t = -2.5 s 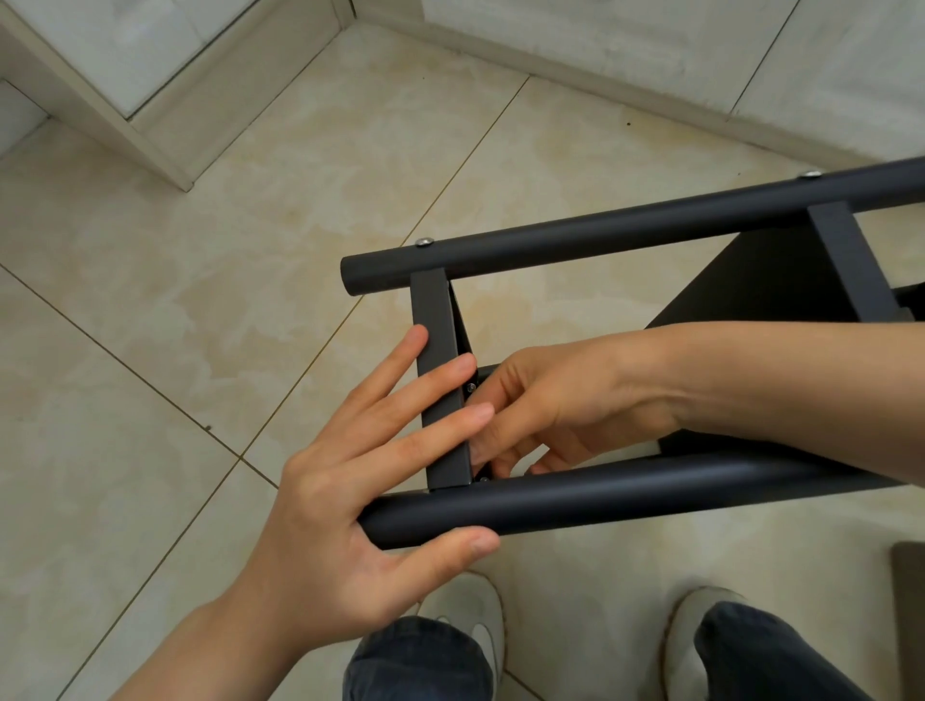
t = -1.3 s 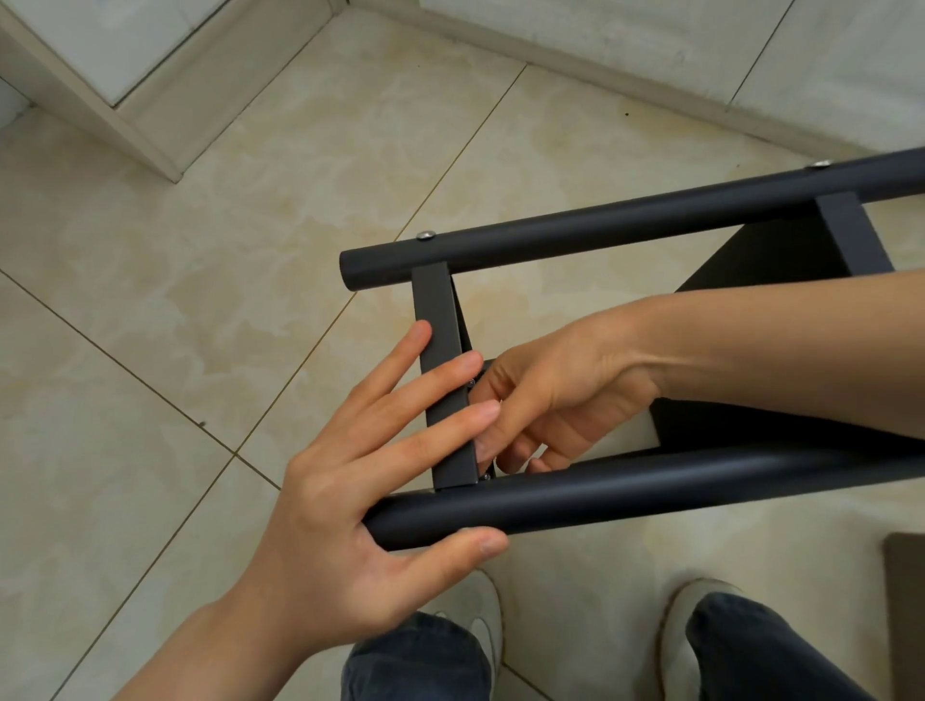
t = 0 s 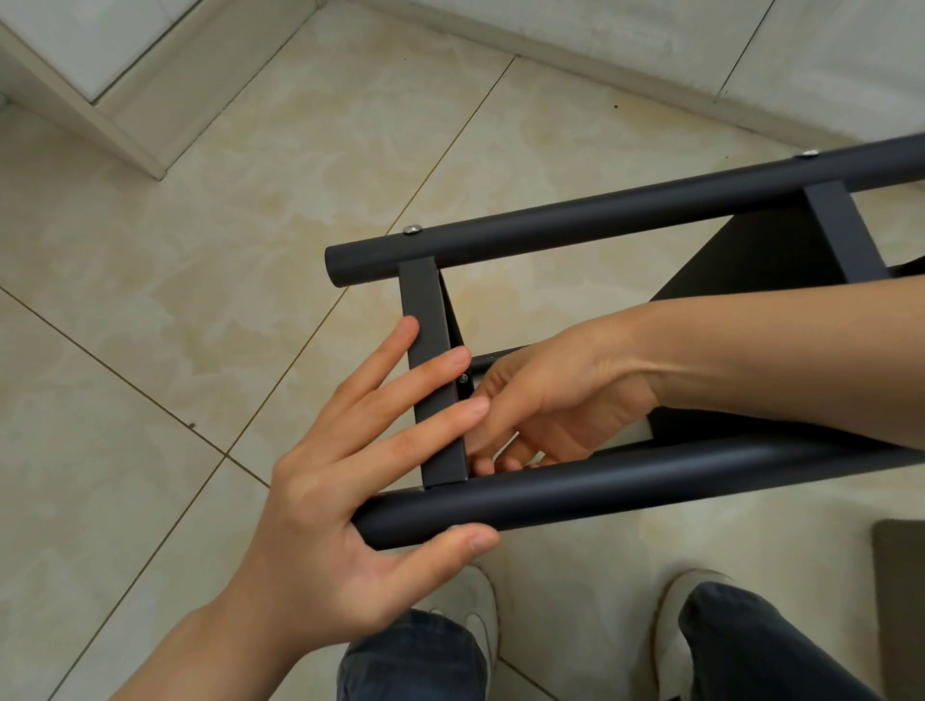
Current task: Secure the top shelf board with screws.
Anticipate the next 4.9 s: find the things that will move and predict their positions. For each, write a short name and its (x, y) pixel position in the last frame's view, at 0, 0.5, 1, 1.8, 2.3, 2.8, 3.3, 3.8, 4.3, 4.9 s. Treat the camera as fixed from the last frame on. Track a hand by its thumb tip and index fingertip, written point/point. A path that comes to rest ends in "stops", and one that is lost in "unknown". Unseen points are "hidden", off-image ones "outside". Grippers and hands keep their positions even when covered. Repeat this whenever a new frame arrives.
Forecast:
black three-tier shelf rack: (752, 296) (752, 297) (754, 299) (760, 302) (760, 299) (761, 298) (760, 290) (782, 297) (856, 400) outside
left hand: (502, 499)/(476, 392) (500, 501)/(475, 393) (503, 500)/(475, 392) (505, 494)/(477, 391) (514, 492)/(483, 385) (510, 491)/(476, 391) (509, 494)/(480, 390) (499, 501)/(473, 379) (487, 507)/(474, 440) (443, 450)/(396, 321)

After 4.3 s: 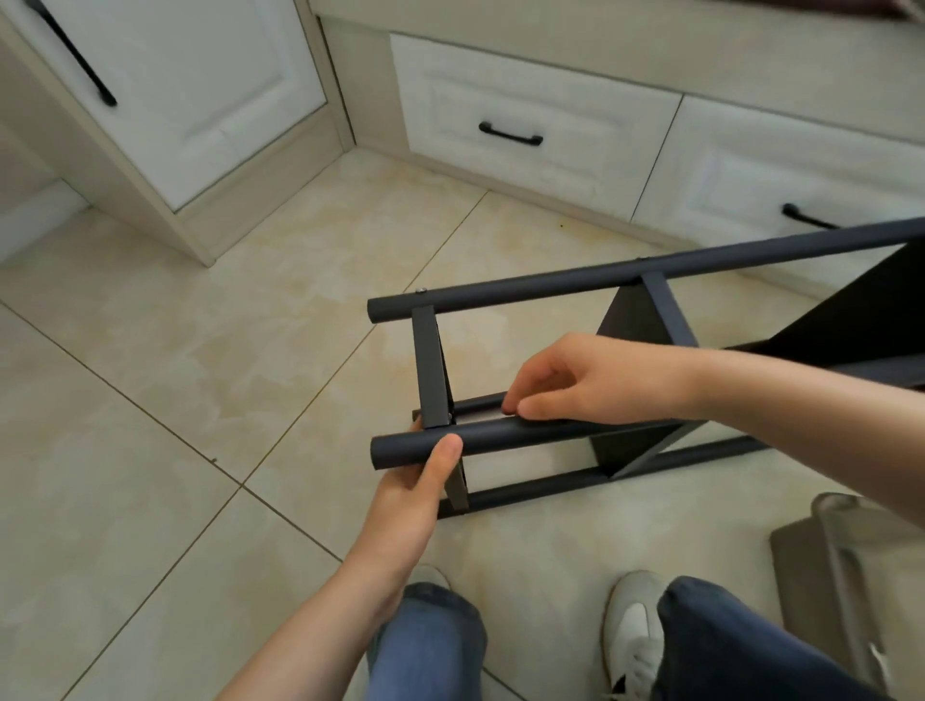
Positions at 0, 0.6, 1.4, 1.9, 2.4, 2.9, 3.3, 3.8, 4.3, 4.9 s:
black three-tier shelf rack: (650, 376) (676, 369) (600, 236) (657, 148) (919, 247) outside outside hidden outside outside
left hand: (457, 442)/(452, 423) (434, 386)/(405, 343) outside unknown
right hand: (513, 407)/(499, 415) (605, 372)/(559, 360) (701, 28)/outside (774, 29)/outside outside outside outside outside outside unknown

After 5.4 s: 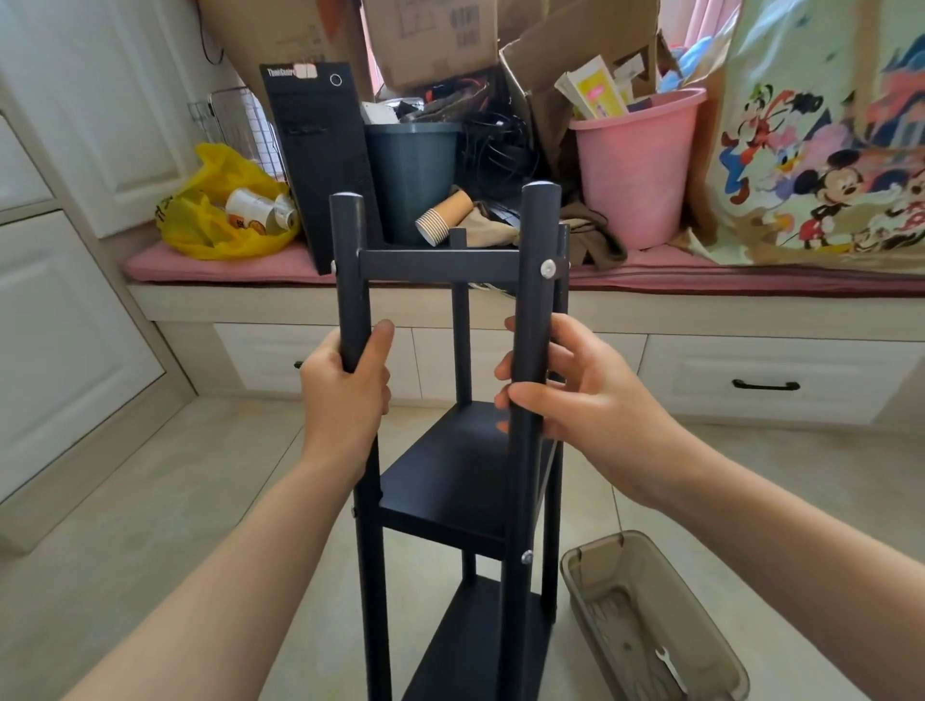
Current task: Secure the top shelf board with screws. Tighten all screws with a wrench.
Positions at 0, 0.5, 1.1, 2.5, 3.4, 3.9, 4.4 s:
black three-tier shelf rack: (455, 477) (509, 477) (524, 463) (559, 471) (565, 484) (577, 482) (574, 479)
translucent brown plastic bin: (650, 624) (650, 624) (650, 624) (706, 631) (712, 695) stops
left hand: (383, 320)/(376, 355) (432, 354)/(430, 333) (594, 414)/(594, 409) (575, 384)/(572, 403) (587, 394)/(585, 417) (588, 400)/(588, 419) (583, 395)/(580, 416)
right hand: (507, 390)/(503, 331) (547, 362)/(549, 320) (552, 316)/(555, 292) (630, 676)/(657, 672) outside outside outside/(664, 691)

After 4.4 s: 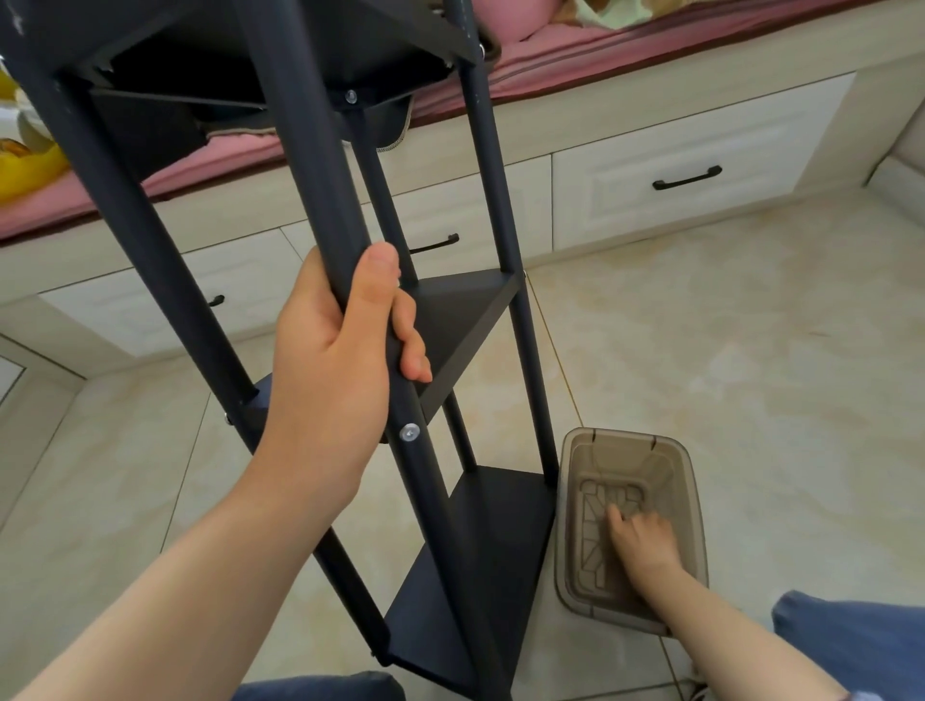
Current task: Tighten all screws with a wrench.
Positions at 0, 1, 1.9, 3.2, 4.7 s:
black three-tier shelf rack: (405, 361) (404, 360) (363, 359) (300, 428) (258, 446)
small silver wrench: hidden hidden hidden (281, 210) (104, 137)
left hand: (381, 239)/(393, 270) (385, 239)/(402, 271) (345, 240)/(364, 275) (185, 219)/(228, 299) (40, 271)/(156, 367)
right hand: (634, 532)/(617, 502) (623, 542)/(616, 523) (605, 472)/(609, 479) (282, 237)/(265, 249) (142, 183)/(112, 215)

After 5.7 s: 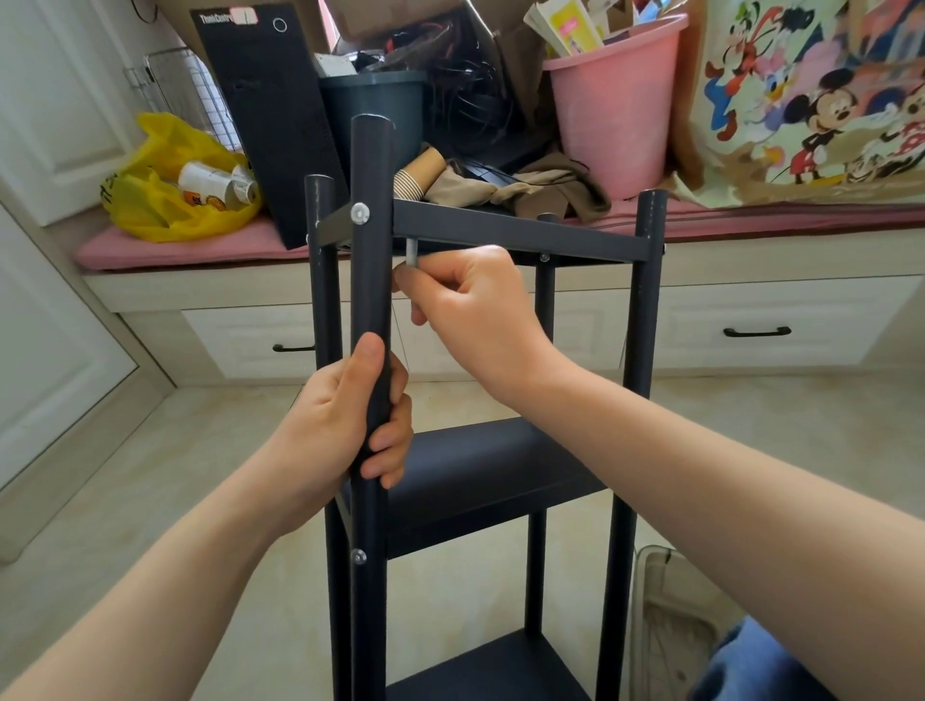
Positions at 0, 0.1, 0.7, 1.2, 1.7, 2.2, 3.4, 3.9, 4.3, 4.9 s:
small silver wrench: (412, 254) (406, 255) (404, 249) (424, 254) (418, 251) (412, 245) (410, 255) (402, 254) (393, 251) (399, 263)
right hand: (405, 272)/(412, 316) (400, 270)/(396, 319) (401, 262)/(407, 307) (420, 276)/(428, 313) (412, 272)/(420, 321) (406, 253)/(413, 292) (413, 272)/(421, 308) (403, 267)/(403, 313) (393, 265)/(399, 314) (399, 276)/(403, 321)

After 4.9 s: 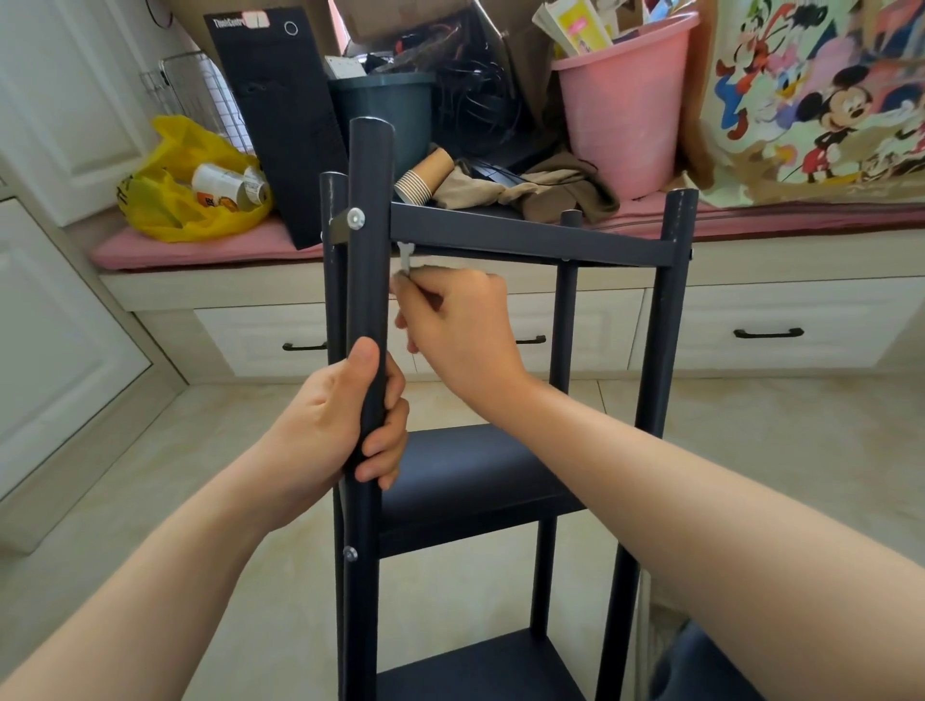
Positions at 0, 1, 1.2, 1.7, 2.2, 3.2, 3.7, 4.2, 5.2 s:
black three-tier shelf rack: (470, 484) (452, 482) (452, 479) (432, 445) (433, 450) (423, 459) (453, 465) (515, 512) (523, 533)
small silver wrench: (405, 262) (602, 332) (598, 321) (567, 290) (527, 303) (464, 309) (449, 287) (475, 267) (490, 254)
left hand: (384, 326)/(395, 409) (378, 388)/(335, 400) (374, 382)/(337, 394) (300, 338)/(296, 361) (286, 348)/(289, 379) (518, 447)/(515, 413) (502, 398)/(493, 434) (503, 401)/(484, 449) (499, 420)/(473, 467)
right hand: (405, 274)/(408, 319) (595, 343)/(580, 362) (575, 339)/(564, 356) (545, 305)/(529, 325) (513, 327)/(500, 347) (457, 335)/(430, 359) (438, 314)/(414, 337) (470, 300)/(455, 335) (482, 269)/(462, 292)

